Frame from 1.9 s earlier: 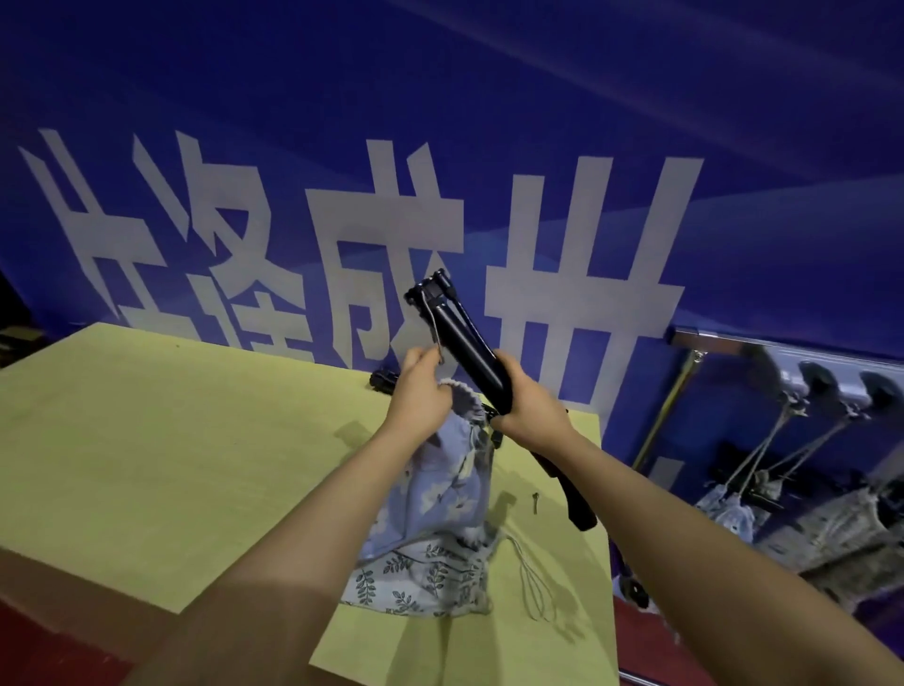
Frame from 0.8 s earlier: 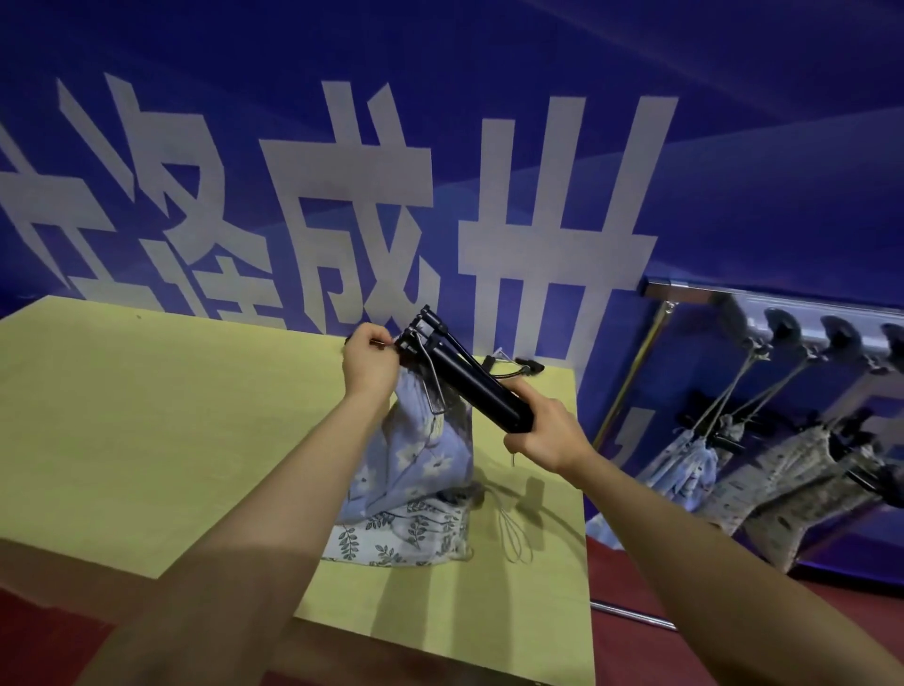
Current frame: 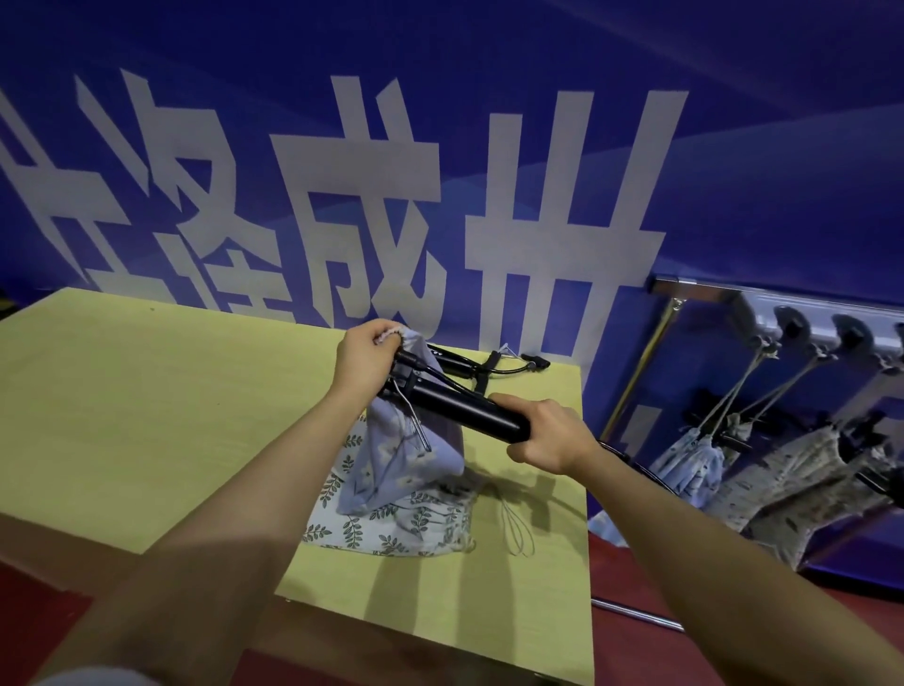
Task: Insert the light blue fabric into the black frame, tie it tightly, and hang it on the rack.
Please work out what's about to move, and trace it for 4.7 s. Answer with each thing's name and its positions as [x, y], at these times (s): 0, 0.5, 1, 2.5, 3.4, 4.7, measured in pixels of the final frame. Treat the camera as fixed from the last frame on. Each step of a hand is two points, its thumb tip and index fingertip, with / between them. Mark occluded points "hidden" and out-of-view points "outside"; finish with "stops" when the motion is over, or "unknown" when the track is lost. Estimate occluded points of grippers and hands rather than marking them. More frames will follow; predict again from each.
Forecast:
black hand air pump: [501, 421] [497, 412] [477, 400] [454, 387] [394, 311] [396, 342]
light blue floral drawstring bag: [405, 450] [398, 446] [402, 428] [379, 454] [365, 436] [368, 407]
left hand: [392, 333]/[406, 332] [385, 355]/[395, 344] [361, 387]/[356, 362] [361, 366]/[376, 366] [396, 362]/[376, 360] [377, 345]/[358, 300]
right hand: [509, 443]/[485, 389] [503, 432]/[480, 387] [478, 430]/[464, 387] [455, 393]/[437, 367] [415, 380]/[420, 380] [405, 307]/[389, 308]

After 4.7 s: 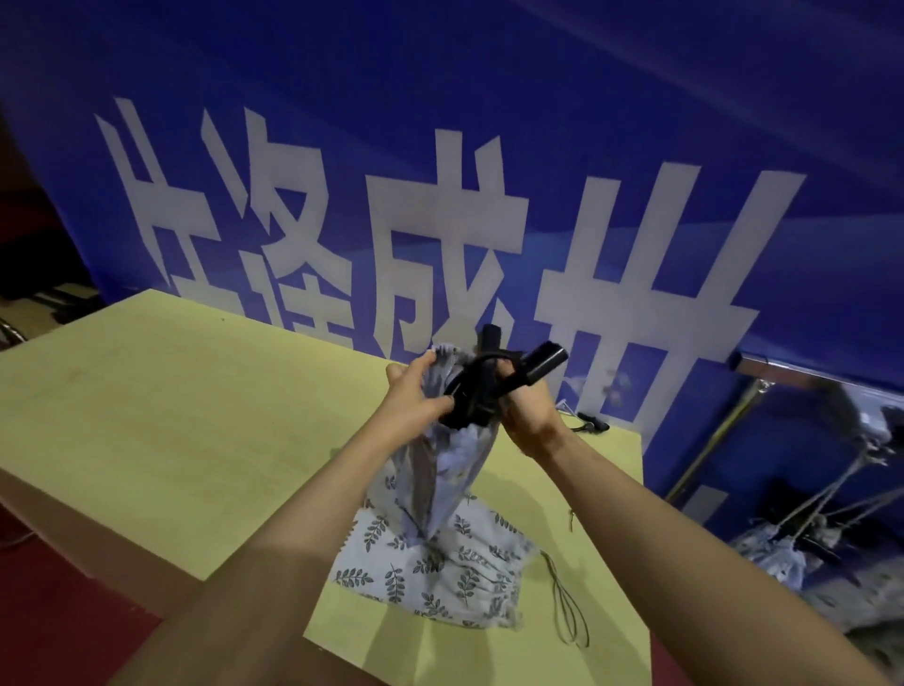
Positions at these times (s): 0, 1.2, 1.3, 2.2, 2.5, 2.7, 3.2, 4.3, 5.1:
black hand air pump: [473, 396] [450, 384] [450, 386] [464, 385] [492, 388] [509, 386] [519, 368] [732, 362] [833, 406]
light blue floral drawstring bag: [438, 460] [469, 466] [469, 467] [479, 466] [488, 485] [493, 487] [505, 484] [792, 541] [899, 569]
left hand: [454, 396]/[437, 346] [467, 363]/[460, 373] [471, 370]/[456, 376] [476, 382]/[428, 358] [503, 389]/[488, 355] [548, 385]/[537, 343] [550, 352]/[530, 356] [824, 335]/[812, 367] outside
right hand: [487, 362]/[473, 361] [510, 385]/[520, 400] [519, 383]/[520, 395] [525, 367]/[525, 378] [519, 366]/[517, 372] [535, 364]/[529, 367] [559, 316]/[557, 329] [872, 292]/[871, 299] outside

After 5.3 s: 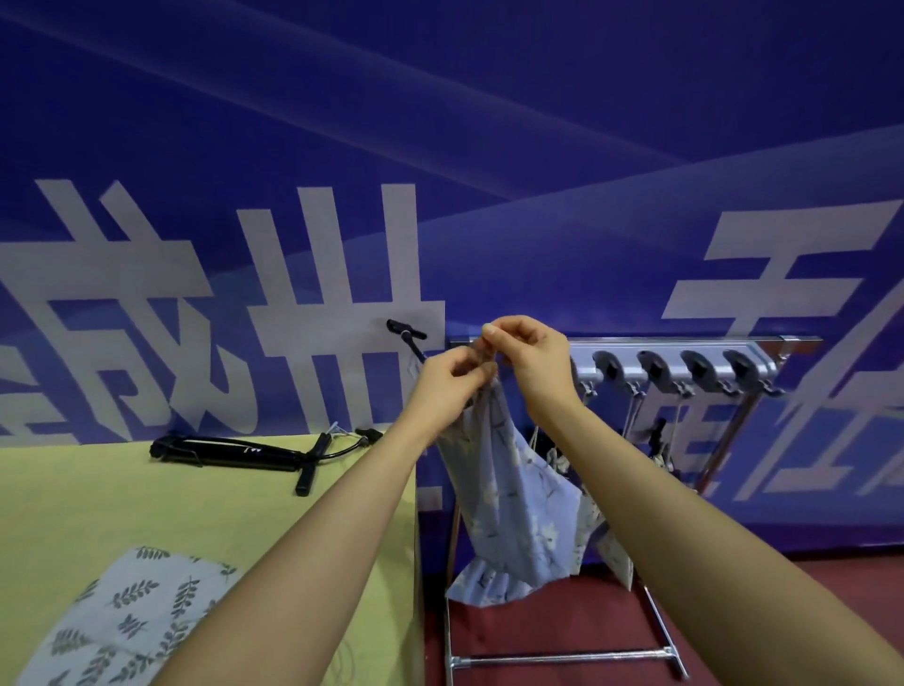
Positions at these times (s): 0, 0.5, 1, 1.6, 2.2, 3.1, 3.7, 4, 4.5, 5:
black hand air pump: [431, 382] [409, 433] [387, 449] [425, 483] [433, 478] [534, 535] [670, 467] [737, 479] [717, 475] [770, 489]
light blue floral drawstring bag: [506, 495] [486, 488] [442, 468] [429, 441] [437, 491] [506, 523] [608, 581] [752, 625] [711, 577] [699, 588]
left hand: [492, 361]/[500, 363] [453, 337]/[463, 344] [419, 338]/[416, 351] [441, 338]/[443, 353] [447, 343]/[432, 356] [556, 399]/[559, 390] [720, 417]/[738, 415] [772, 419]/[791, 416] [776, 440]/[775, 425] [774, 433]/[774, 418]
right hand: [489, 330]/[485, 332] [461, 392]/[466, 398] [424, 401]/[435, 409] [416, 381]/[413, 399] [425, 431]/[431, 437] [519, 467]/[528, 458] [696, 471]/[709, 471] [757, 464]/[776, 471] [768, 463]/[773, 470] [771, 438]/[769, 433]

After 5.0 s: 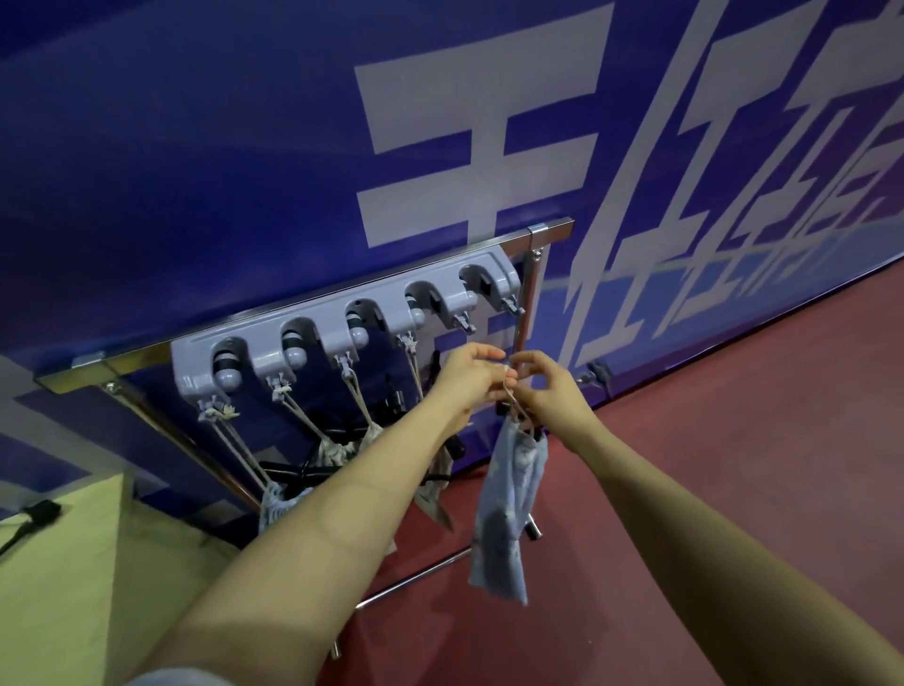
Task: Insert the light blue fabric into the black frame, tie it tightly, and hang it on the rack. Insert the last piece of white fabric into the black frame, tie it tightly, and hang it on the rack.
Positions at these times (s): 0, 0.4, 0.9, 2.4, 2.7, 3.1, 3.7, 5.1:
black hand air pump: [530, 421] [525, 411] [510, 382] [472, 378] [472, 378] hidden hidden hidden
light blue floral drawstring bag: [507, 506] [481, 445] [488, 454] [478, 469] stops
left hand: [507, 377]/[506, 357] [479, 379]/[488, 387] [491, 352]/[494, 348] [243, 446]/[249, 456] outside outside outside outside
right hand: [509, 381]/[509, 371] [506, 331]/[493, 337] [489, 321]/[496, 338] [287, 441]/[282, 456] outside outside outside outside

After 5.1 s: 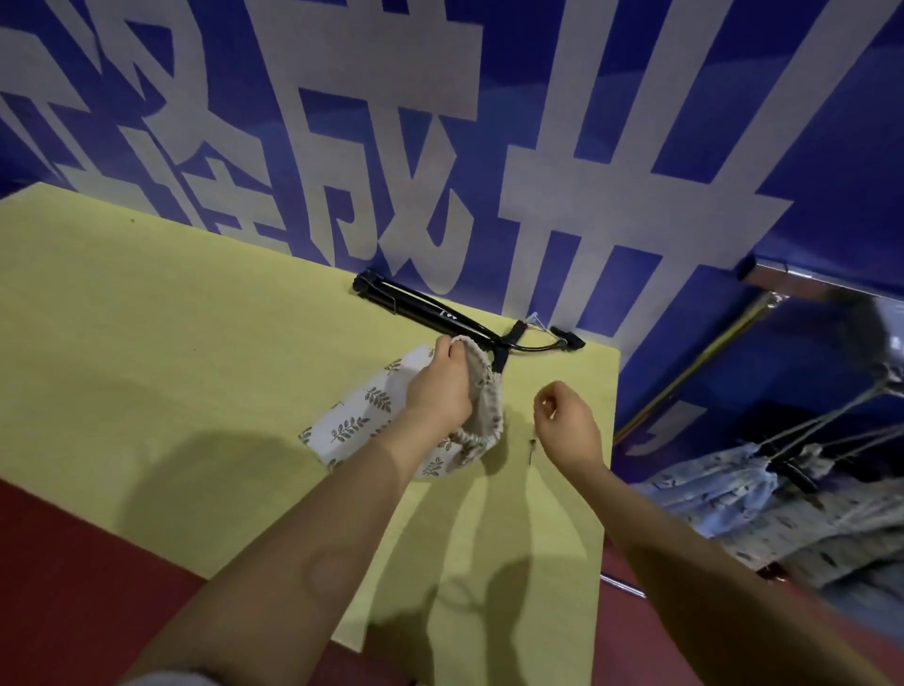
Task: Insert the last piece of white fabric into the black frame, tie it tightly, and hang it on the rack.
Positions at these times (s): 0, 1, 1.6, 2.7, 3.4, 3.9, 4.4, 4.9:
black hand air pump with white logo: [441, 315] [441, 315] [441, 315] [457, 339] [507, 321] [507, 348] [516, 375] [527, 383]
white leaf-print drawstring bag: [398, 413] [404, 412] [421, 420] [412, 451] [423, 408] [421, 383] [430, 397] [416, 374]
small metal inflation needle: [531, 451] [507, 365] hidden hidden hidden hidden hidden hidden
left hand: [453, 393]/[457, 344] [483, 403]/[488, 350] [448, 384]/[449, 329] [438, 355]/[435, 334] [439, 330]/[423, 295] [426, 319]/[434, 232] [450, 326]/[487, 237] [402, 291]/[410, 279]
right hand: [539, 403]/[537, 400] [507, 366]/[504, 363] [485, 331]/[482, 327] [463, 355]/[473, 332] [496, 345]/[518, 321] [502, 390]/[512, 343] [472, 357]/[484, 313] [498, 385]/[486, 363]

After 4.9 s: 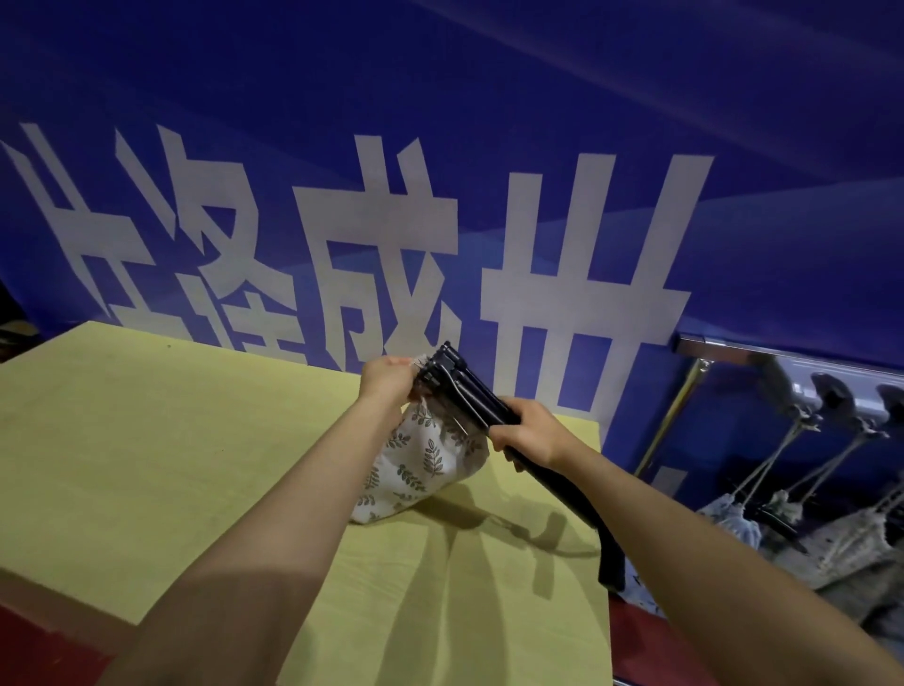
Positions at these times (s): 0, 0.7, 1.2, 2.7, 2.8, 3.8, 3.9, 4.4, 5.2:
black hand air pump with white logo: [516, 438] [499, 451] [497, 456] [469, 408] [464, 396] [449, 389] [437, 390] [423, 385] [410, 366]
white leaf-print drawstring bag: [421, 457] [420, 452] [422, 437] [362, 436] [360, 436] [418, 466] [417, 467] [416, 467] [417, 443]
left hand: [412, 374]/[418, 365] [410, 376]/[422, 369] [379, 411]/[390, 396] [419, 417]/[417, 393] [418, 414]/[414, 390] [440, 412]/[450, 361] [429, 381]/[446, 365] [427, 337]/[433, 352] [407, 325]/[411, 353]
right hand: [492, 439]/[481, 424] [479, 457]/[479, 453] [468, 445]/[470, 438] [444, 401]/[457, 412] [449, 403]/[469, 433] [424, 399]/[446, 370] [420, 405]/[433, 379] [464, 433]/[469, 438] [492, 281]/[476, 301]

